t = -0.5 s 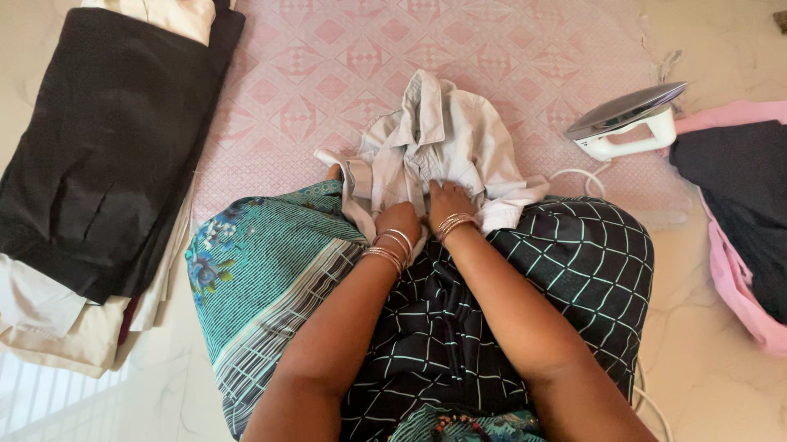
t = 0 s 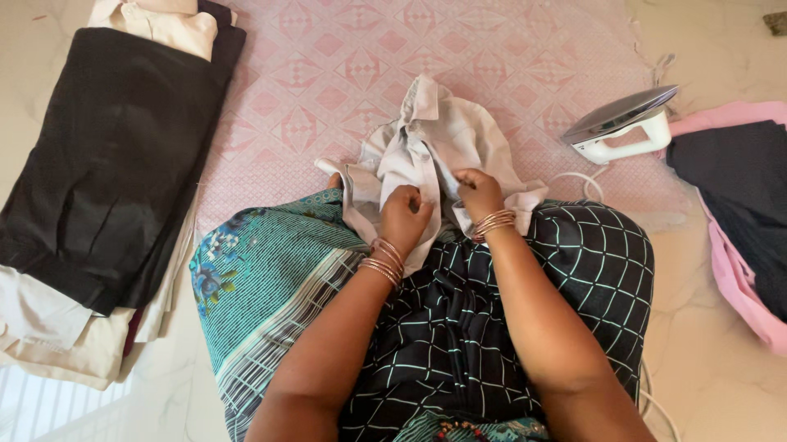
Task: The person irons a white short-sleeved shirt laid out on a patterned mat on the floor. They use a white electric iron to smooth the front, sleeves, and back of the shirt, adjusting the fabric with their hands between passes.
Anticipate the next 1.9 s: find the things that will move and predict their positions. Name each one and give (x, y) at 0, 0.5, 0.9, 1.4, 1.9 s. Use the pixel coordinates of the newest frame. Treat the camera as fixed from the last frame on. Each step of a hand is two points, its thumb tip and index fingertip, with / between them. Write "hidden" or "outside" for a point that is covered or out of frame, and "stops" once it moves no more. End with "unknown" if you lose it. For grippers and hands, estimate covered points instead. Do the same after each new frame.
white short-sleeved shirt: (430, 162) (425, 169) (430, 167) (437, 177) (437, 178)
left hand: (427, 203)/(418, 204) (407, 189)/(414, 195) (424, 196)/(420, 192) (430, 197)/(433, 204) (435, 201)/(433, 210)
right hand: (460, 191)/(451, 179) (435, 194)/(426, 194) (438, 187)/(441, 179) (449, 209)/(447, 201) (450, 205)/(449, 198)

